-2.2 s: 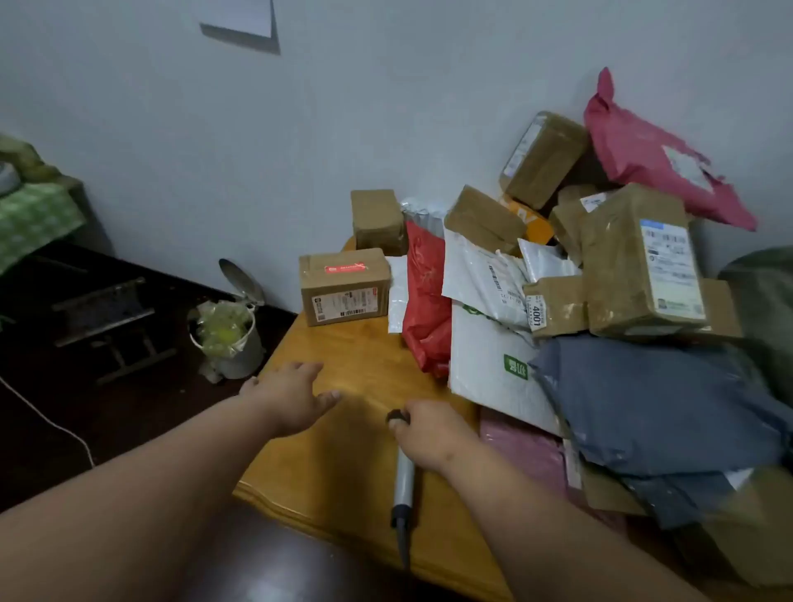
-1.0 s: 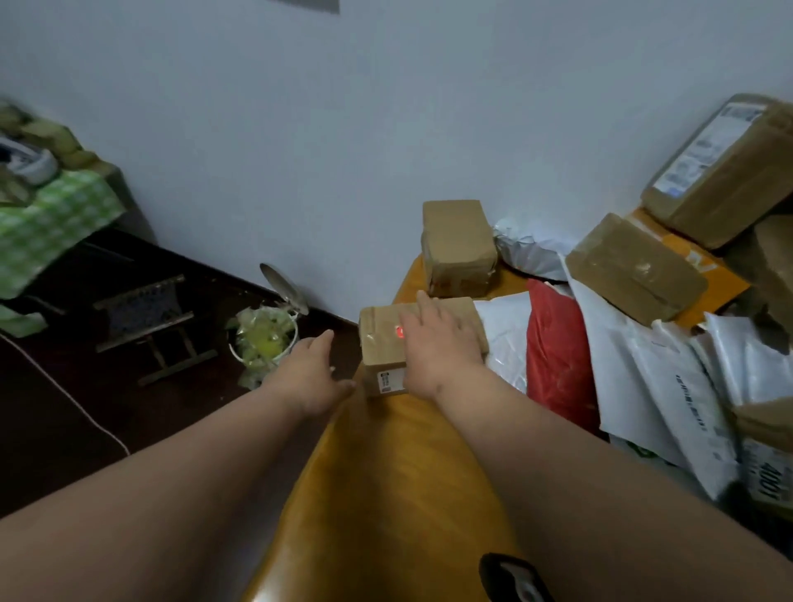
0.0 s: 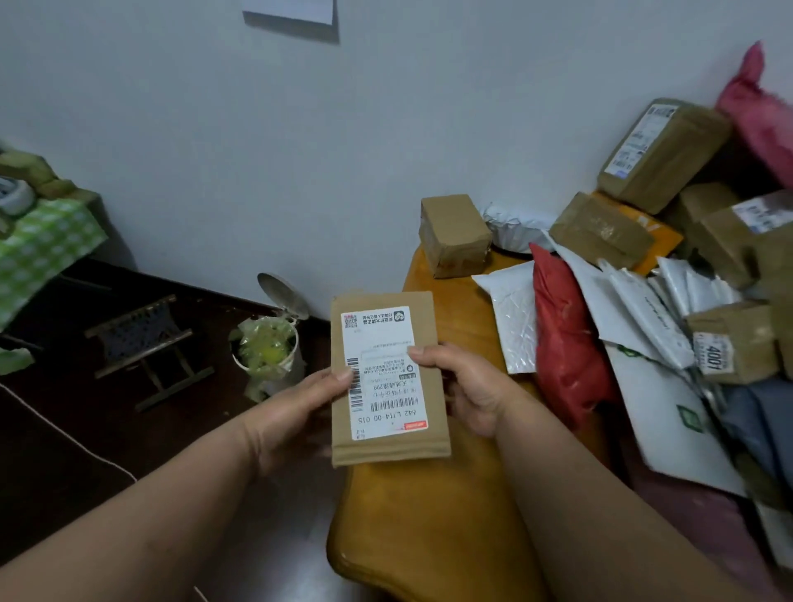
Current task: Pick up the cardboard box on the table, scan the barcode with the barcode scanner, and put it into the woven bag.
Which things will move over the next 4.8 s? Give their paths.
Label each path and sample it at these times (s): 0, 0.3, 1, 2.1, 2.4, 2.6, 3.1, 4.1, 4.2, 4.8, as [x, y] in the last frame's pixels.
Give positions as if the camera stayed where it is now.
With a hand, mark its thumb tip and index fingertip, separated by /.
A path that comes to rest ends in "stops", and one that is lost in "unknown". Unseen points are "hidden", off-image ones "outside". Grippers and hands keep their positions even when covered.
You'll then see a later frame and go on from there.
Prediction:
gray and black barcode scanner: hidden hidden [539, 516] [512, 484] [509, 472] [512, 471] [521, 469] [739, 391] outside outside
cardboard box with red tape and white label: [388, 379] [401, 437] [482, 502] [443, 472] [423, 467] [411, 460] [421, 460] outside outside outside
left hand: [361, 383]/[369, 379] [366, 509]/[373, 423] [479, 552]/[409, 453] [441, 522]/[398, 447] [416, 513]/[360, 425] [414, 513]/[348, 411] [429, 516]/[352, 409] outside/[633, 333] outside/[696, 327] outside
right hand: [406, 357]/[399, 349] [416, 395]/[415, 386] [583, 502]/[591, 501] [564, 580]/[534, 546] [556, 585]/[547, 578] [557, 593]/[551, 587] [569, 582]/[561, 579] outside outside outside

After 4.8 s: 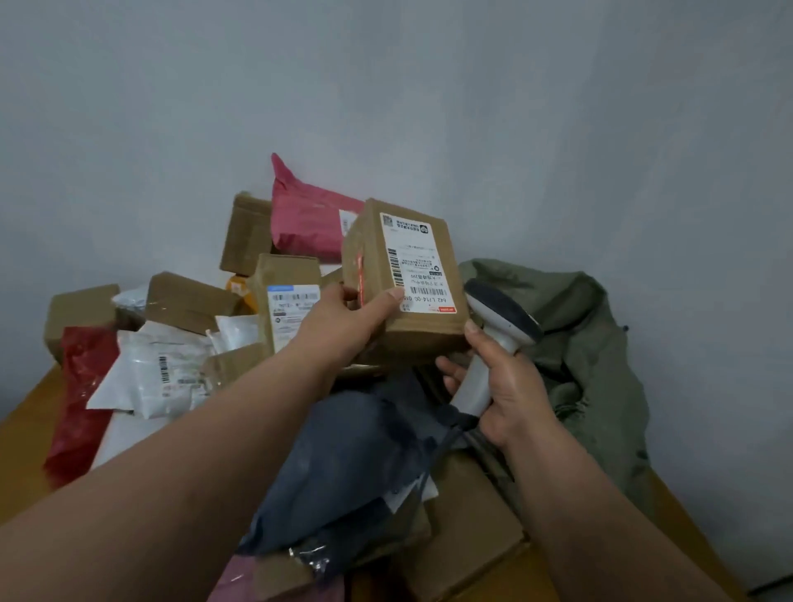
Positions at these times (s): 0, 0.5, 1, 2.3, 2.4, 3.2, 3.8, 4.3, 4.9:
gray and black barcode scanner: [491, 344] [611, 357] [584, 359] [350, 331] [343, 332] [305, 319] [231, 377] [251, 376] [347, 343]
cardboard box with red tape and white label: [404, 279] [518, 317] [500, 347] [537, 362] stops
tall cardboard box with blue and white label: [289, 302] [289, 302] [289, 302] [289, 302] [298, 321] [223, 288] [102, 297] [102, 298] [244, 301]
left hand: [396, 282]/[368, 289] [549, 306]/[509, 302] [526, 342]/[506, 327] [251, 359]/[233, 346] [265, 342]/[241, 335] [203, 329]/[161, 306] [79, 351]/[44, 331] [87, 353]/[45, 332] [240, 337]/[210, 326]
right hand: [458, 327]/[459, 324] [581, 344]/[581, 349] [562, 352]/[564, 355] [323, 336]/[327, 330] [316, 337]/[317, 330] [273, 334]/[271, 317] [185, 378]/[208, 405] [214, 385]/[226, 403] [316, 355]/[316, 337]

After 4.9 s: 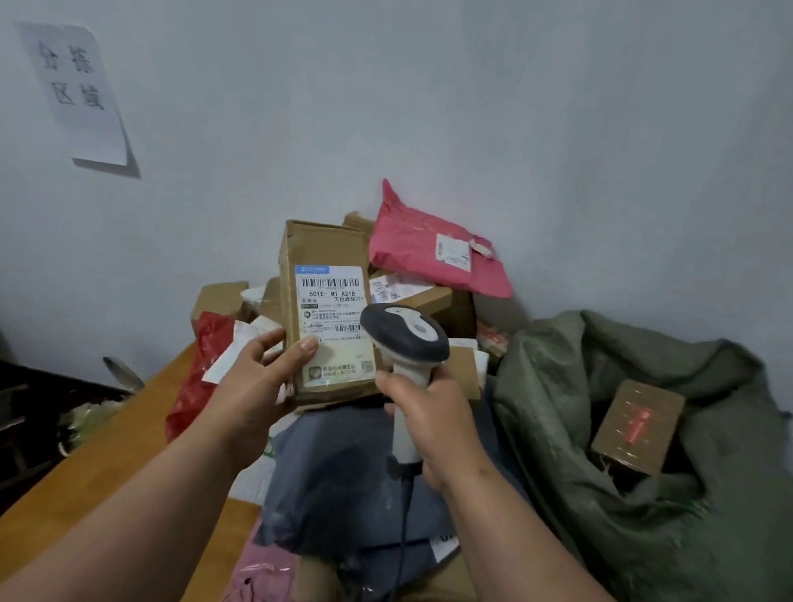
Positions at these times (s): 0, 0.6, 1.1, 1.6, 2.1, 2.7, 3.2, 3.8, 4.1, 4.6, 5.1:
gray and black barcode scanner: [408, 370] [682, 415] [689, 419] [651, 420] [614, 381] [487, 373] [525, 389] [563, 394] [578, 427] [580, 453] [578, 449]
tall cardboard box with blue and white label: [328, 312] [597, 349] [624, 388] [607, 393] [612, 411] stops
small cardboard box with red tape strip: [463, 372] [463, 372] [463, 372] [463, 372] [463, 372] [442, 371] [465, 346] [517, 380] [487, 389] [470, 389] [471, 389]
left hand: [310, 345]/[295, 329] [615, 355]/[560, 350] [634, 369]/[608, 390] [590, 402]/[575, 400] [506, 332]/[489, 306] [408, 384]/[414, 379] [461, 347]/[425, 303] [517, 395]/[444, 326] [486, 423]/[420, 365] [463, 419]/[403, 363] [461, 416]/[403, 360]
right hand: [374, 376]/[380, 358] [641, 406]/[649, 393] [661, 412]/[664, 406] [629, 422]/[632, 420] [591, 384]/[592, 384] [464, 375]/[469, 366] [493, 396]/[499, 384] [530, 404]/[526, 379] [543, 439]/[544, 425] [536, 456]/[558, 481] [535, 447]/[557, 477]

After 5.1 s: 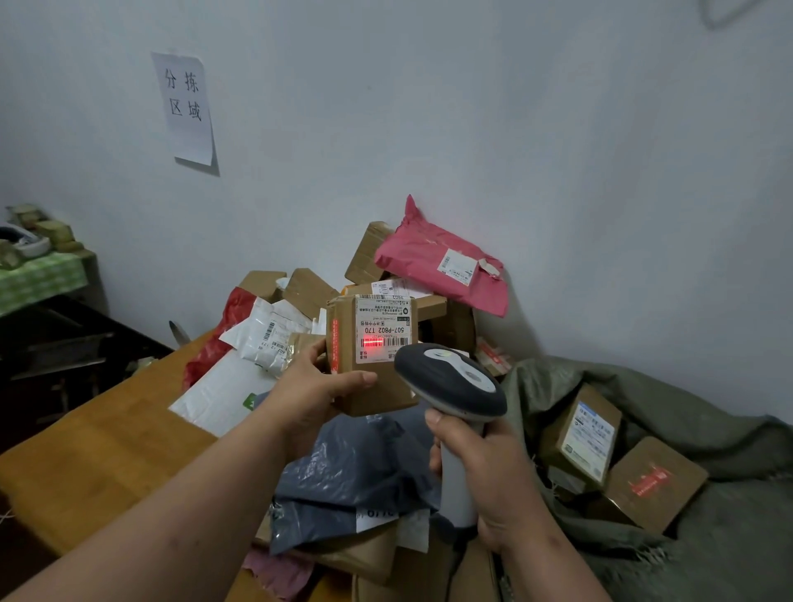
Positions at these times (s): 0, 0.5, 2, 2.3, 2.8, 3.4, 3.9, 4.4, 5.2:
gray and black barcode scanner: [456, 420] [479, 415] [738, 506] [697, 518] [588, 437] [392, 368] [394, 362] [398, 349] [357, 388]
small cardboard box with red tape strip: [373, 353] [389, 350] [645, 495] [614, 519] [597, 513] [578, 506] stops
small worn taped cardboard box: [304, 349] [304, 349] [304, 349] [304, 349] [304, 349] [326, 365] [332, 366] [320, 319] [291, 331]
left hand: [374, 381]/[352, 336] [388, 376]/[377, 343] [626, 509]/[624, 467] [599, 530]/[596, 504] [485, 380]/[479, 366] [302, 377]/[298, 324] [327, 366]/[325, 318] [302, 307]/[325, 318] [244, 328]/[294, 339]
right hand: [424, 413]/[428, 436] [448, 412]/[451, 418] [710, 490]/[708, 489] [669, 502]/[665, 510] [568, 428]/[562, 442] [371, 359]/[372, 367] [378, 354]/[377, 361] [379, 342]/[374, 353] [331, 382]/[321, 400]

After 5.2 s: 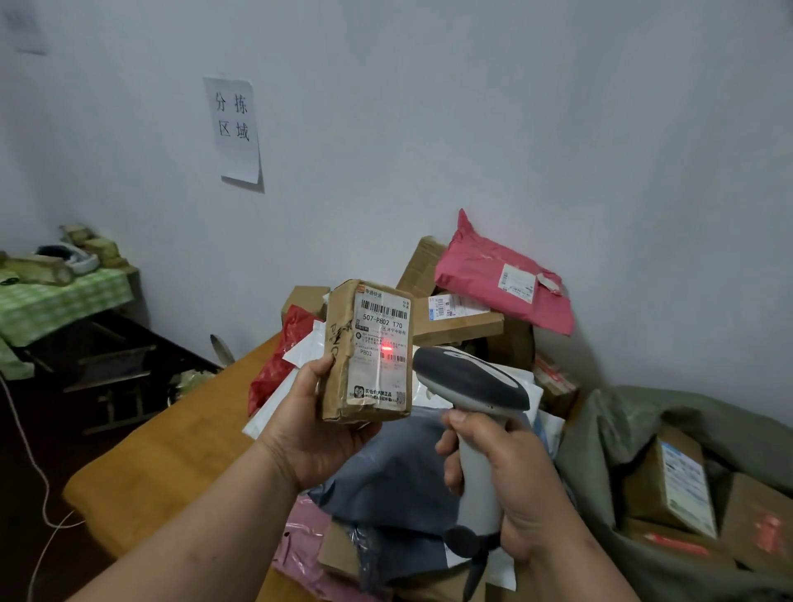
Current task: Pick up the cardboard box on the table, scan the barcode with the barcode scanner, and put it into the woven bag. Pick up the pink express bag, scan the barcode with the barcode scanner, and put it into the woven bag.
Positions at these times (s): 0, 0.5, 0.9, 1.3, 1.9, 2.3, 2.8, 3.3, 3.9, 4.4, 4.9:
gray and black barcode scanner: [476, 422] [564, 447] [641, 464] [725, 479] outside [777, 474] [697, 450] [621, 413] [573, 316] [546, 324] [560, 323]
small worn taped cardboard box: [367, 353] [393, 358] [444, 366] [575, 411] [689, 490] [663, 467] [617, 440] stops
pink express bag: [502, 278] [502, 278] [502, 278] [502, 278] [502, 278] [502, 278] [502, 278] [502, 278] [502, 278] [498, 273] [479, 246]
green woven bag: [682, 499] [682, 499] [682, 499] [682, 499] [682, 499] [666, 533] [663, 495] [703, 477] stops
left hand: [342, 355]/[383, 364] [392, 369]/[424, 370] [467, 380]/[496, 378] [600, 410]/[636, 433] [630, 449]/[623, 444] [640, 372]/[635, 353] [609, 399]/[596, 364] [497, 385]/[482, 355] [428, 321]/[418, 314] [489, 270]/[477, 286] [461, 273]/[457, 272]
right hand: [444, 415]/[438, 435] [530, 446]/[522, 462] [612, 460]/[596, 469] [685, 461]/[685, 444] [776, 512]/[790, 506] [729, 472]/[752, 470] [671, 450]/[671, 445] [591, 418]/[588, 422] [547, 301]/[546, 312] [527, 318]/[526, 323] [538, 318]/[539, 322]

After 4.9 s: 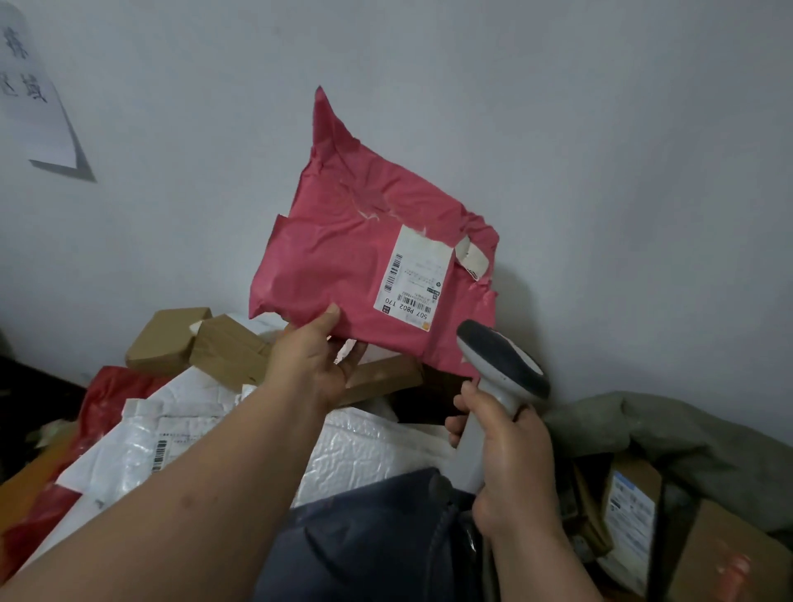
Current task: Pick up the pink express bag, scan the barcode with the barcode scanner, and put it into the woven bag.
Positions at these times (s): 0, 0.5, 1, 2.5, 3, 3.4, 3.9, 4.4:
gray and black barcode scanner: [496, 392] [319, 595] outside outside outside outside outside outside
pink express bag: [378, 254] [185, 265] outside outside outside outside outside outside
green woven bag: [675, 496] [675, 496] [675, 496] outside outside outside outside outside
left hand: [344, 308]/[339, 305] [126, 379]/[129, 363] outside [721, 589]/[718, 566] [744, 567]/[732, 539] outside outside [489, 530]/[476, 498]
right hand: [461, 387]/[465, 389] [267, 537]/[246, 567] outside outside outside outside outside outside

